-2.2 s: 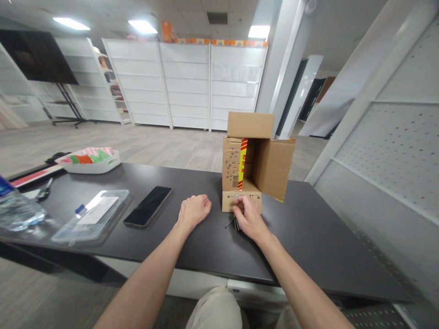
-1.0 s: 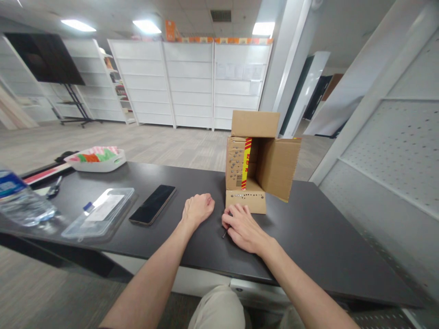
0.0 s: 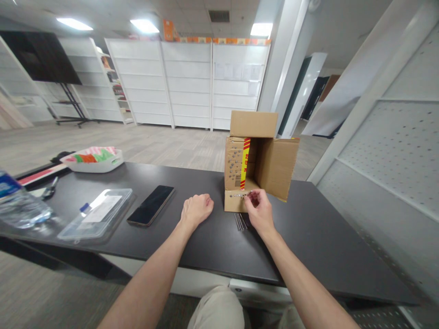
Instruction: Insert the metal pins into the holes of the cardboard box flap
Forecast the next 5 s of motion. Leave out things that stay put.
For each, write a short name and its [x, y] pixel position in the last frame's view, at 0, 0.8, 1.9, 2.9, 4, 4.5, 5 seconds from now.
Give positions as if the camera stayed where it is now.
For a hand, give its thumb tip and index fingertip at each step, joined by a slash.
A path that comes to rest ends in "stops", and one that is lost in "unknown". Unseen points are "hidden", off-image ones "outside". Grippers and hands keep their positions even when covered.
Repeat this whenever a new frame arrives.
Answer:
right hand: [246, 197]/[249, 195] [250, 193]/[253, 187] [245, 196]/[238, 193] [244, 196]/[244, 197] [242, 208]/[236, 202] [240, 218]/[230, 212] [235, 221]/[230, 225]

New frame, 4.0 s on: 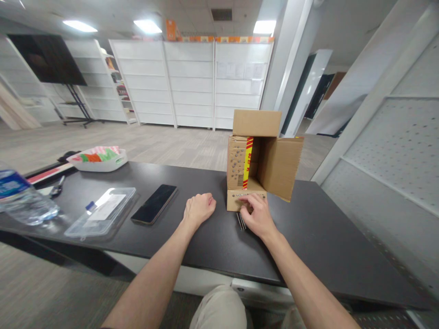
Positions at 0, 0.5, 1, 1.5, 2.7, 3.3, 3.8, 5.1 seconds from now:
thin metal pin: [239, 221] [236, 223] [233, 226] [238, 212] [249, 193] [246, 193] [246, 195] hidden
right hand: [244, 207]/[238, 202] [242, 217]/[233, 212] [237, 221]/[233, 225] [237, 212]/[236, 213] [255, 192]/[255, 190] [251, 195]/[246, 191] [250, 196]/[247, 196] [245, 217]/[236, 212]

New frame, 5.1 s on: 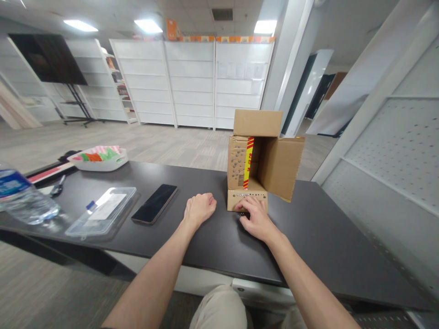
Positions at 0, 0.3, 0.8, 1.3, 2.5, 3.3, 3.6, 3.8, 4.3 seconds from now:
thin metal pin: hidden hidden [233, 223] [247, 197] [252, 194] [250, 194] stops
right hand: [245, 217]/[237, 212] [244, 220]/[234, 219] [239, 221]/[235, 223] [247, 199]/[249, 201] [253, 194]/[251, 193] [253, 194]/[251, 193] [253, 195]/[250, 193] stops

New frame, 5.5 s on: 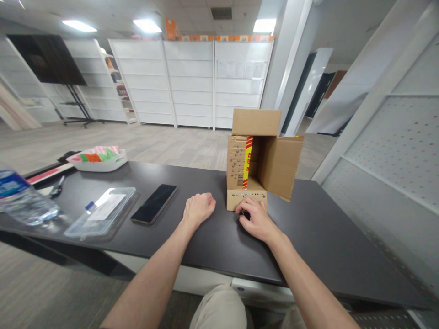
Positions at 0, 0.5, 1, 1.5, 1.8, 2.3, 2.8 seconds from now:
thin metal pin: hidden [238, 225] [235, 215] [253, 195] stops
right hand: [244, 216]/[238, 215] [243, 219]/[237, 222] [241, 213]/[238, 214] [254, 197]/[256, 198] [258, 193]/[258, 194] [257, 193]/[257, 193] [255, 194]/[255, 191]

